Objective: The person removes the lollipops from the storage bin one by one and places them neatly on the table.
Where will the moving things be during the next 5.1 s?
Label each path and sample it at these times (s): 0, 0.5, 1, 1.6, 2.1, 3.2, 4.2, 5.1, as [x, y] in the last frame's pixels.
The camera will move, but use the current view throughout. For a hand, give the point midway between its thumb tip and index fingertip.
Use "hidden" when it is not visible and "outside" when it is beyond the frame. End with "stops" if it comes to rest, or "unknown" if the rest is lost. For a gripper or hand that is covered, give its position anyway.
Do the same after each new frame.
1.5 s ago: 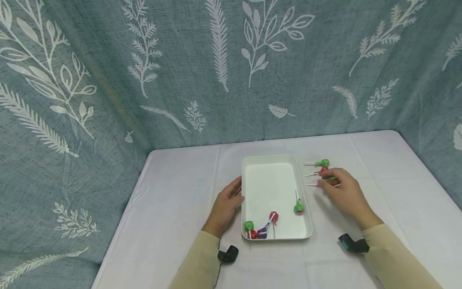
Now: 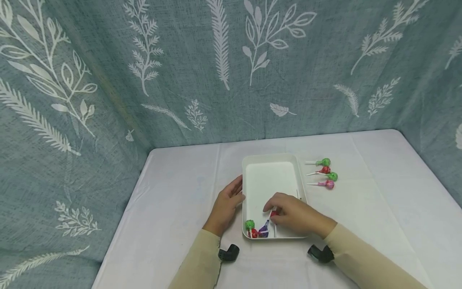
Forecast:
red lollipop: [274, 218] [276, 220] [276, 223] [285, 201] [295, 197] [312, 186] [327, 189] [328, 192]
right hand: [257, 213] [258, 214] [258, 215] [269, 193] [283, 187] [303, 183] [318, 186] [318, 188]

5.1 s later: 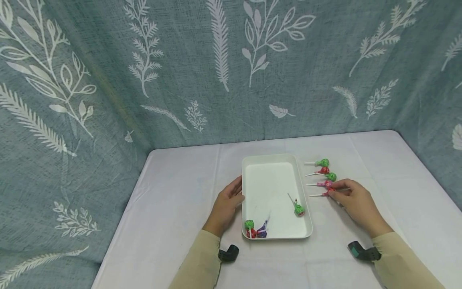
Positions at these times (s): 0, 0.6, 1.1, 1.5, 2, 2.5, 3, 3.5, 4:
right hand: [317, 188] [321, 182] [308, 185] [291, 190] [267, 199] [250, 208] [239, 219] stops

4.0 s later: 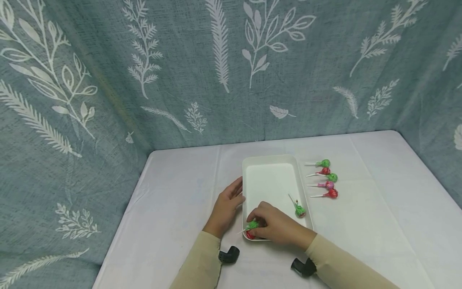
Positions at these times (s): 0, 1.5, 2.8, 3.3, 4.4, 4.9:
green lollipop: [251, 226] [255, 216] [275, 196] [282, 193] [302, 188] [315, 186]
right hand: [240, 225] [247, 217] [266, 195] [273, 191] [291, 186] [305, 183]

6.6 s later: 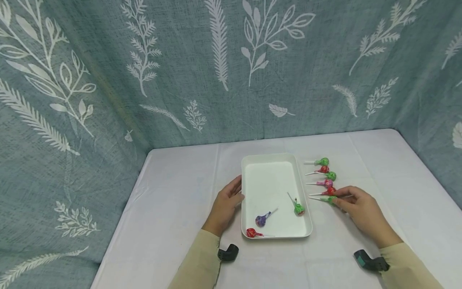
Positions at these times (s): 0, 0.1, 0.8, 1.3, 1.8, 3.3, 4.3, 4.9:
right hand: [321, 196] [321, 195] [324, 192] [324, 190] [314, 191] [249, 223] [237, 229] [239, 224]

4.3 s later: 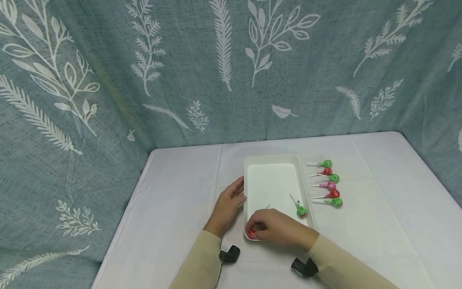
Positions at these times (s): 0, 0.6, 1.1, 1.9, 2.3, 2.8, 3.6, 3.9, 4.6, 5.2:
red lollipop: [253, 234] [254, 226] [260, 213] [272, 204] [281, 200] [291, 197] [318, 195] [331, 195] [339, 202] [337, 210]
right hand: [239, 231] [241, 226] [246, 211] [261, 200] [270, 198] [279, 195] [306, 192] [317, 191] [326, 198] [325, 206]

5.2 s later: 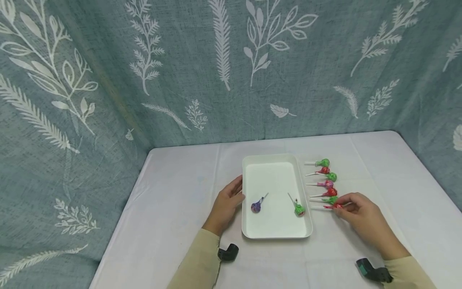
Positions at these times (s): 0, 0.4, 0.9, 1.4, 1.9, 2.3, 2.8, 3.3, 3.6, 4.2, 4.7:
right hand: [323, 204] [323, 206] [324, 202] [326, 199] [320, 197] [311, 200] [296, 203] [278, 204] [268, 204] [245, 204] [243, 209]

